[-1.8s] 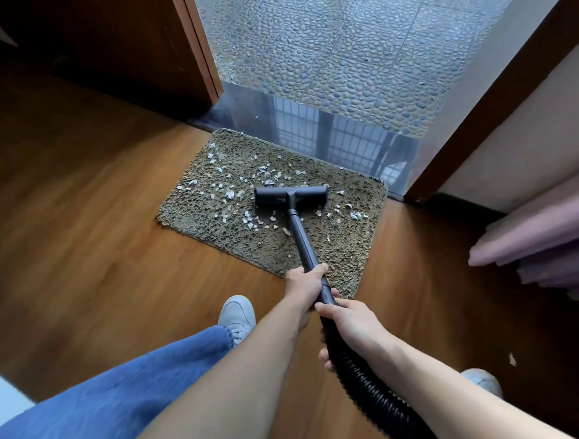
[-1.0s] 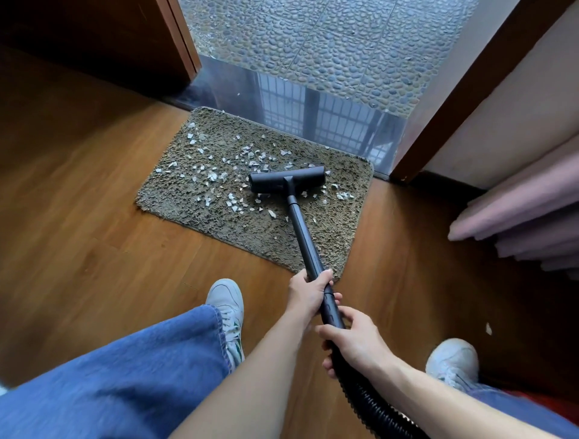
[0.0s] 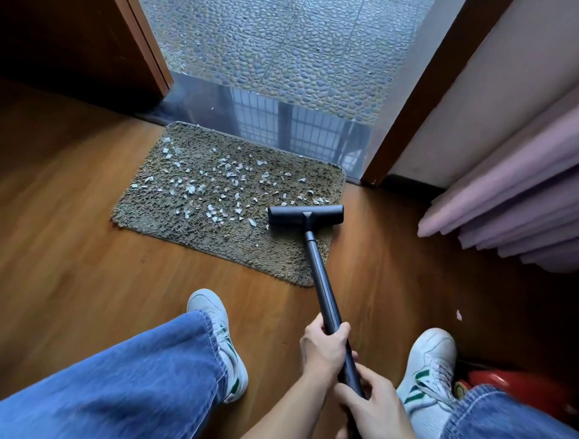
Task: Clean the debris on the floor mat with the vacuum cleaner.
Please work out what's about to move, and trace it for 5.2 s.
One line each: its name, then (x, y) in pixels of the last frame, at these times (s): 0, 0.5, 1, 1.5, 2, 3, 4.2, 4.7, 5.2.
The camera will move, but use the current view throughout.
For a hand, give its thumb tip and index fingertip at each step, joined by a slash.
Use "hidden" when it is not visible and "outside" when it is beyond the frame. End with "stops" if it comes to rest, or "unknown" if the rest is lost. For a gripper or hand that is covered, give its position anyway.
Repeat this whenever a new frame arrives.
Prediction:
black vacuum wand with floor nozzle: (321, 279) (324, 246) (324, 258) (303, 320) (265, 313) (233, 264) (217, 276) (221, 235) (200, 221)
left hand: (344, 327)/(341, 332) (345, 278)/(340, 281) (347, 285)/(341, 294) (321, 343)/(327, 362) (283, 341)/(292, 359) (264, 289)/(264, 299) (246, 290)/(255, 306) (244, 263)/(250, 276) (225, 245)/(229, 258)
right hand: (327, 394)/(330, 364) (330, 320)/(330, 322) (332, 382)/(345, 369) outside outside (256, 369)/(269, 376) (247, 403)/(260, 395) (242, 347)/(257, 343) (198, 321)/(217, 328)

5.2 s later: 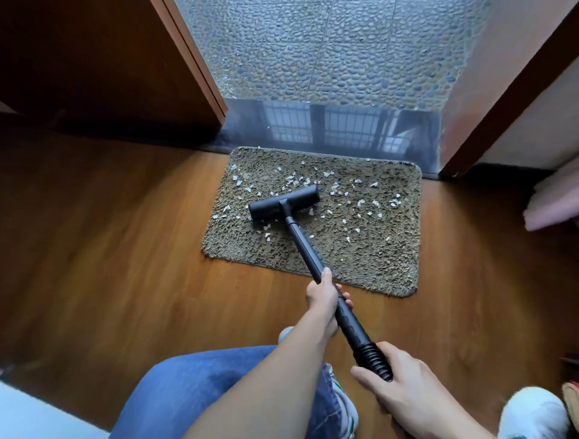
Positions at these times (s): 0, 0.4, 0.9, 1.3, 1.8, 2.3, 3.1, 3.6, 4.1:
black vacuum wand with floor nozzle: (310, 256) (280, 261) (244, 272) (221, 253) (225, 251) (264, 282) (257, 266) (233, 239) (226, 268)
left hand: (329, 273)/(336, 285) (311, 269)/(315, 282) (275, 283)/(281, 293) (249, 260)/(253, 270) (255, 262)/(255, 271) (300, 305)/(292, 310) (291, 294)/(272, 284) (262, 259)/(246, 251) (263, 292)/(253, 282)
right hand: (349, 368)/(365, 373) (319, 381)/(342, 380) (275, 373)/(301, 379) (241, 334)/(263, 340) (247, 331)/(262, 336) (303, 379)/(323, 387) (284, 359)/(294, 350) (248, 310)/(257, 312) (252, 353)/(260, 350)

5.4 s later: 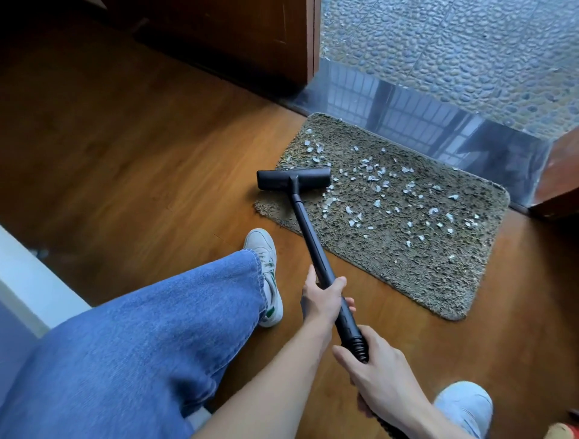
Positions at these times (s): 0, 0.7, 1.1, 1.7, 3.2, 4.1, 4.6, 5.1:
black vacuum wand with floor nozzle: (313, 244) (325, 228) (317, 193) (328, 171) (311, 197) (324, 245) (340, 265) (376, 303)
left hand: (344, 281)/(315, 264) (355, 265)/(332, 247) (341, 225)/(324, 210) (348, 203)/(336, 189) (332, 230)/(321, 217) (352, 282)/(327, 263) (367, 311)/(347, 285) (409, 369)/(377, 328)
right hand: (337, 345)/(343, 345) (350, 316)/(355, 315) (330, 261)/(336, 266) (333, 233)/(339, 242) (320, 264)/(330, 273) (342, 343)/(350, 347) (355, 374)/(363, 375) outside/(417, 438)

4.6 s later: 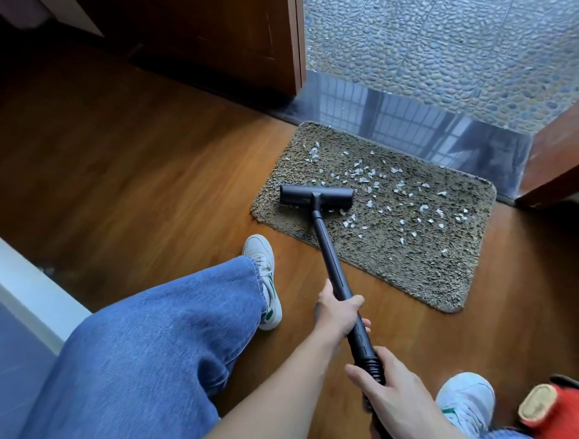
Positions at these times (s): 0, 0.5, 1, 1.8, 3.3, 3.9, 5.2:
black vacuum wand with floor nozzle: (331, 260) (367, 294) (370, 311) (339, 297) (314, 277) (316, 305) (329, 309)
left hand: (359, 303)/(340, 280) (402, 354)/(371, 319) (396, 363)/(376, 333) (356, 348)/(338, 317) (331, 322)/(329, 312) (335, 353)/(336, 348) (347, 358)/(347, 356)
right hand: (348, 359)/(356, 360) (397, 429)/(411, 417) outside (326, 413)/(331, 412) (305, 382)/(312, 388) (316, 432)/(323, 436) (326, 430)/(335, 432)

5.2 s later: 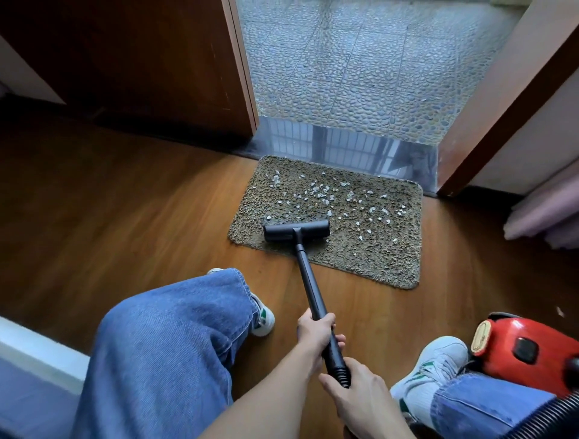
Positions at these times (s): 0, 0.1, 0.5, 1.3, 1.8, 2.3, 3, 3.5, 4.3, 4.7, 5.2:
black vacuum wand with floor nozzle: (309, 283) (312, 289) (300, 273) (285, 242) (323, 274) (349, 264) (340, 211) (338, 219) (384, 284) (384, 266) (387, 276)
left hand: (331, 324)/(331, 323) (334, 329)/(334, 329) (322, 311)/(322, 311) (309, 270)/(306, 268) (344, 312)/(342, 307) (364, 304)/(363, 304) (352, 240)/(351, 239) (356, 251)/(350, 245) (395, 321)/(387, 317) (393, 301)/(392, 304) (396, 312)/(394, 311)
right hand: (323, 365)/(330, 369) (324, 374)/(331, 376) (314, 353)/(322, 356) (303, 299)/(313, 306) (342, 355)/(351, 364) (359, 343)/(363, 343) (347, 261)/(355, 252) (345, 282)/(350, 292) (384, 366)/(386, 374) (380, 339)/(383, 359) (385, 351)/(386, 373)

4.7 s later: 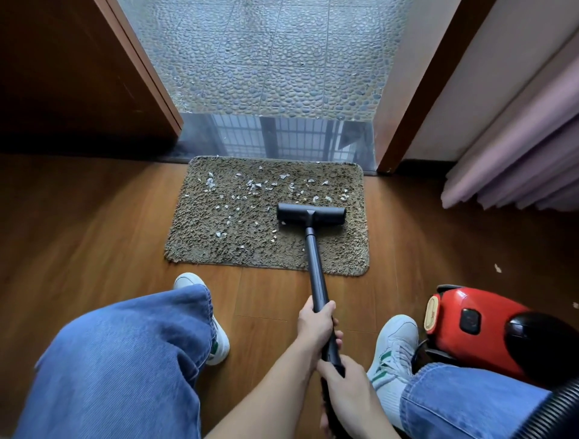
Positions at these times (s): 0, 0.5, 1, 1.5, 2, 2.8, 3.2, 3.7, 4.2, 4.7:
black vacuum wand with floor nozzle: (316, 271) (318, 283) (332, 293) (342, 240) (350, 220) (338, 249) (329, 274) (327, 264) (327, 255) (325, 218)
left hand: (331, 305)/(331, 307) (334, 317)/(331, 317) (346, 329)/(343, 331) (353, 274)/(349, 277) (358, 248)/(354, 250) (349, 279)/(344, 282) (343, 309)/(339, 313) (344, 303)/(341, 302) (344, 294)/(342, 291) (340, 251)/(336, 244)
right hand: (314, 358)/(319, 379) (318, 372)/(321, 397) (329, 379)/(330, 405) (337, 304)/(335, 325) (345, 272)/(343, 290) (332, 310)/(332, 334) (326, 354)/(328, 374) (324, 363)/(337, 364) (331, 343)/(338, 338) (328, 286)/(330, 278)

